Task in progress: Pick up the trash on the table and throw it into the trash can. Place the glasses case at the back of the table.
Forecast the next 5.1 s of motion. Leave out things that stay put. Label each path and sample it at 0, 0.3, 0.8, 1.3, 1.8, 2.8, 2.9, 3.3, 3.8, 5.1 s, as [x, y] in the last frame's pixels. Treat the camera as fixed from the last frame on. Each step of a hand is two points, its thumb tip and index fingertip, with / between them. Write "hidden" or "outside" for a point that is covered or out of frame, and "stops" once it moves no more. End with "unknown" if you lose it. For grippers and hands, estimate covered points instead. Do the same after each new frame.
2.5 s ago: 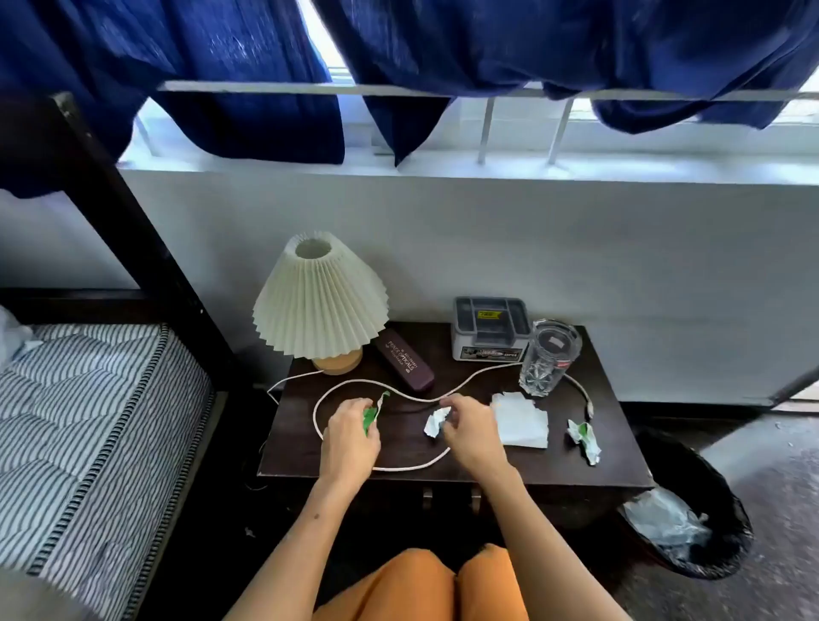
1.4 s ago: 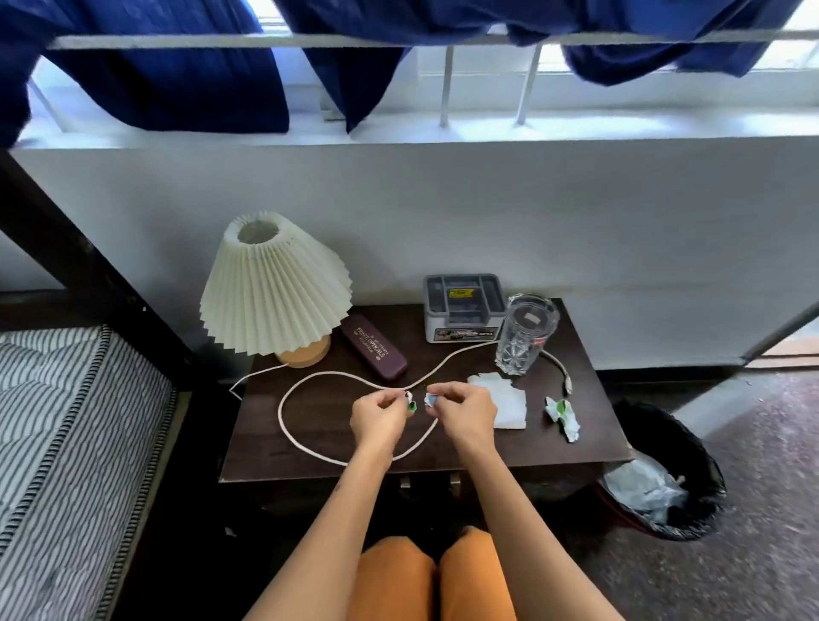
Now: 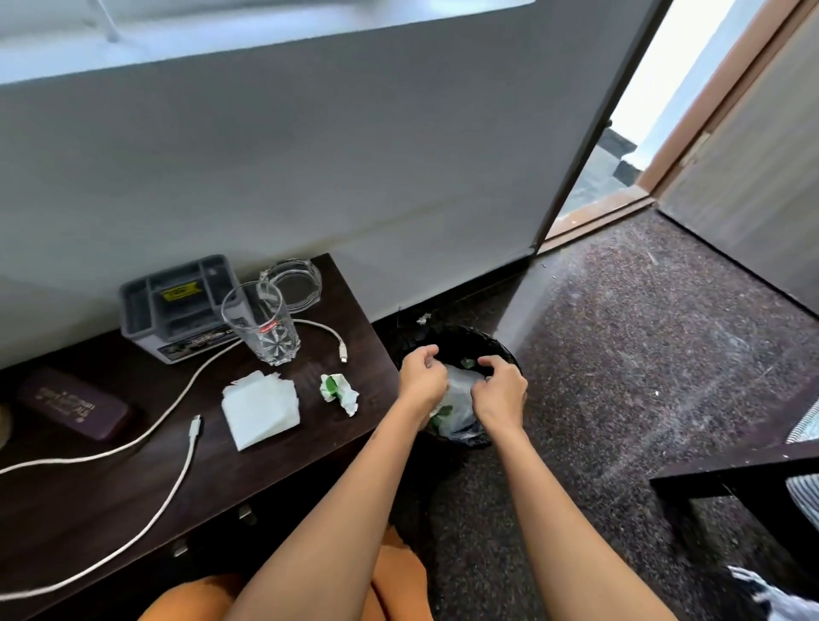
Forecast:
crumpled white and green wrapper: [339, 392] [339, 392] [339, 392] [322, 386] [342, 395] [377, 370] [393, 371] hidden hidden hidden
maroon glasses case: [73, 403] [73, 403] [73, 403] [73, 403] [73, 403] [73, 403] [73, 403] [73, 403] [73, 403] [55, 408]
left hand: [433, 367]/[434, 346] [342, 376]/[342, 360] [196, 448]/[203, 432] [188, 440]/[196, 430] [300, 412]/[307, 376] [369, 371]/[378, 365] [382, 374]/[389, 367] [411, 373]/[413, 366] [380, 368]/[386, 360] outside
right hand: [486, 383]/[482, 358] [427, 384]/[424, 363] [335, 436]/[319, 381] [334, 415]/[325, 394] [360, 407]/[349, 394] [375, 368]/[375, 364] [393, 369]/[391, 363] [461, 367]/[456, 359] [446, 370]/[441, 354] [45, 454]/[83, 410]

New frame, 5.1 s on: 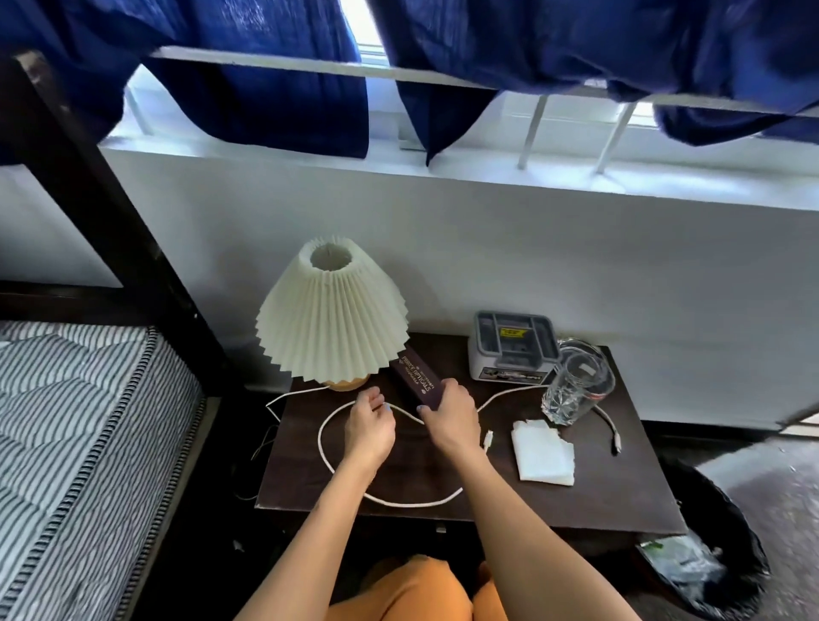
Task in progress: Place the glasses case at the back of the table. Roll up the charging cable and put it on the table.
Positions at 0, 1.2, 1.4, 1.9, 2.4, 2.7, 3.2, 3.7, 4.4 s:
maroon glasses case: [417, 376] [426, 361] [428, 353] stops
white charging cable: [346, 406] [346, 406] [346, 406] [346, 406] [346, 406] [346, 406] [402, 361] [520, 325] [437, 325]
left hand: [385, 408]/[378, 390] [401, 372]/[394, 361] [404, 371]/[397, 354] [405, 385]/[403, 356] [461, 506]/[440, 467] [433, 482]/[429, 477] [426, 435]/[430, 428] [457, 387]/[468, 384] [498, 229]/[512, 218]
right hand: [420, 408]/[441, 389] [443, 386]/[451, 367] [444, 384]/[453, 360] [455, 391]/[457, 363] [483, 432]/[465, 405] [478, 423]/[468, 412] [504, 356]/[490, 345] [670, 224]/[652, 198] [508, 322]/[491, 298]

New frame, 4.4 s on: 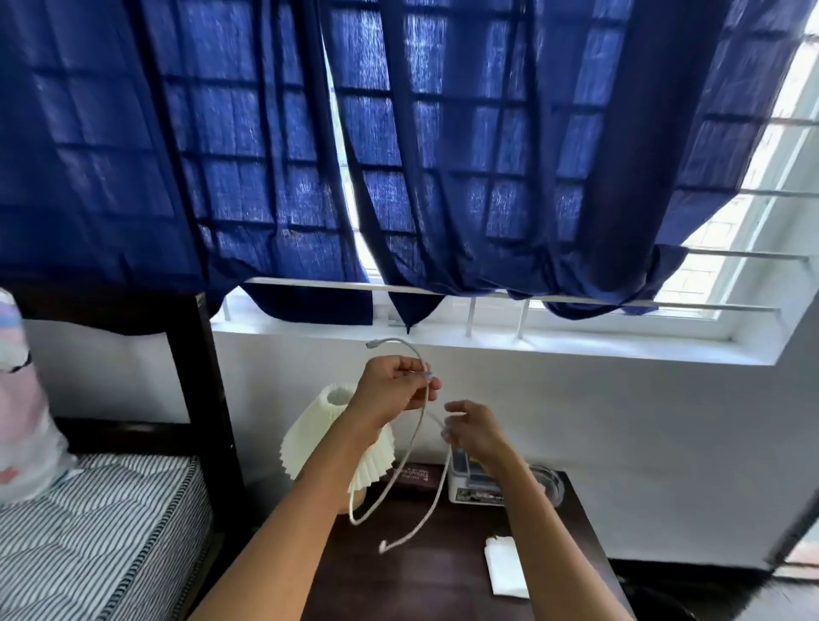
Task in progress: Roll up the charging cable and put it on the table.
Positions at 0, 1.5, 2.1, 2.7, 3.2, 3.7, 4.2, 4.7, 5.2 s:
white charging cable: [412, 442] [452, 413] [517, 404] [446, 390] [519, 395] [463, 275] [447, 293] [458, 290] [428, 271]
left hand: [428, 376]/[432, 371] [444, 298]/[443, 287] [442, 336]/[456, 347] [441, 263]/[464, 266] [447, 287]/[448, 309] [459, 243]/[489, 245] [451, 290]/[457, 313] [458, 261]/[487, 267] [441, 276]/[446, 286]
right hand: [452, 433]/[443, 419] [432, 347]/[428, 357] [443, 329]/[451, 320] [439, 308]/[423, 311] [451, 306]/[450, 298] [467, 279]/[459, 279] [454, 307]/[457, 299] [470, 287]/[464, 286] [446, 316]/[440, 318]

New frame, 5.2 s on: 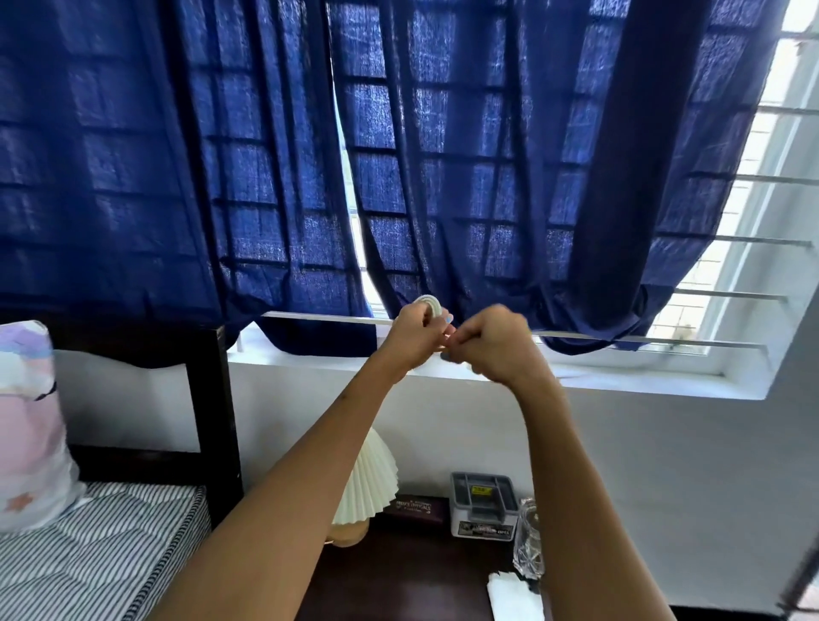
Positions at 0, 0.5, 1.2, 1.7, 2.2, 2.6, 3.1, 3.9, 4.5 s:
white charging cable: [433, 310] [465, 354] [428, 339] [448, 366] [451, 376] [449, 369] [446, 359] [436, 354] [433, 364]
left hand: [445, 314]/[449, 323] [475, 316]/[490, 345] [423, 309]/[440, 316] [447, 334]/[461, 357] [452, 333]/[458, 372] [446, 336]/[452, 345] [463, 337]/[454, 335] [459, 327]/[444, 330] [449, 330]/[437, 338]
right hand: [450, 351]/[444, 353] [473, 319]/[481, 312] [438, 384]/[440, 379] [445, 338]/[451, 330] [459, 339]/[452, 337] [464, 333]/[455, 338] [468, 334]/[458, 330] [448, 351]/[446, 342] [450, 345]/[442, 354]

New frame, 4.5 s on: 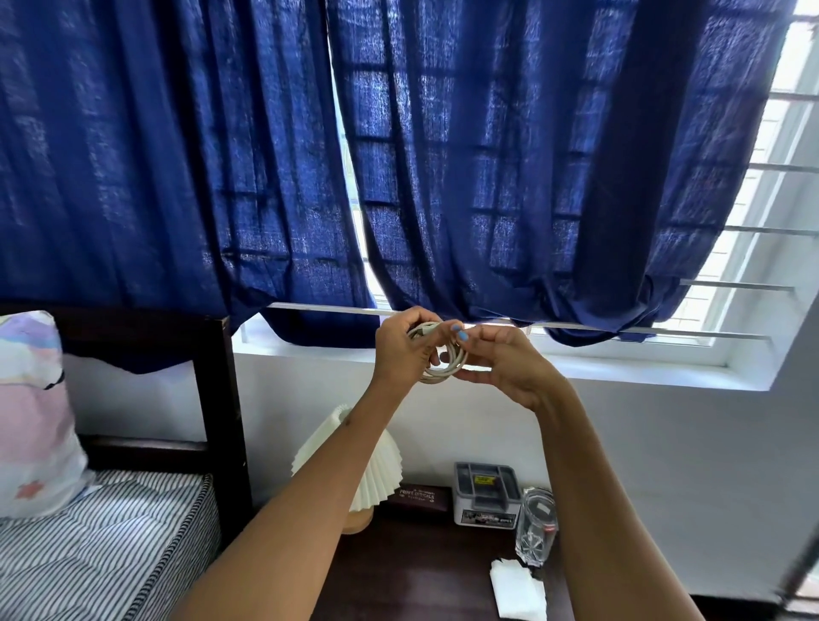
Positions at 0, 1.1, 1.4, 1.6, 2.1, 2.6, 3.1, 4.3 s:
white charging cable: [439, 353] [451, 358] [451, 364] [449, 364] [448, 369] [438, 357] [432, 356] [429, 376]
left hand: [455, 320]/[442, 328] [442, 340]/[447, 334] [447, 356]/[446, 340] [442, 357]/[442, 343] [441, 353]/[435, 338] [432, 344]/[431, 336] [430, 340]/[430, 333] [432, 359]/[437, 354]
right hand: [455, 334]/[448, 343] [461, 332]/[452, 332] [464, 342]/[450, 324] [471, 337]/[459, 332] [451, 345]/[446, 341] [462, 335]/[447, 334] [455, 337]/[443, 336] [443, 361]/[425, 364]

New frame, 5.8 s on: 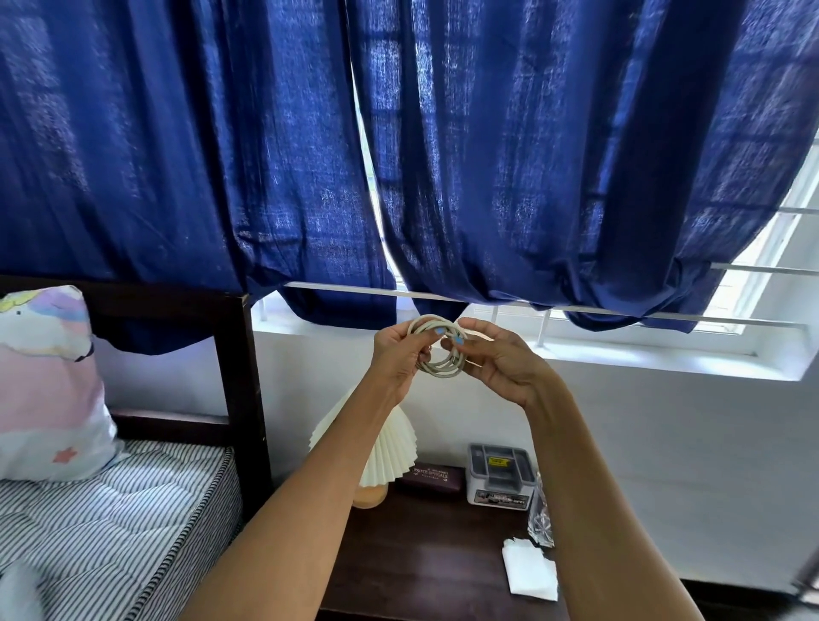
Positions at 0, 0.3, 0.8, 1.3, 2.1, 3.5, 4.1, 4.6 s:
white charging cable: [438, 347] [439, 348] [433, 349] [433, 380] [385, 532] [373, 526] stops
left hand: [443, 332]/[442, 325] [448, 331]/[446, 320] [435, 330]/[437, 321] [427, 367]/[420, 362] [382, 528]/[366, 527] [362, 531]/[360, 522] stops
right hand: [453, 341]/[453, 323] [458, 332]/[450, 325] [450, 345]/[440, 336] [443, 372]/[438, 366] [396, 519]/[401, 514] [384, 530]/[382, 514] [384, 537]/[386, 516] [391, 547]/[393, 510]

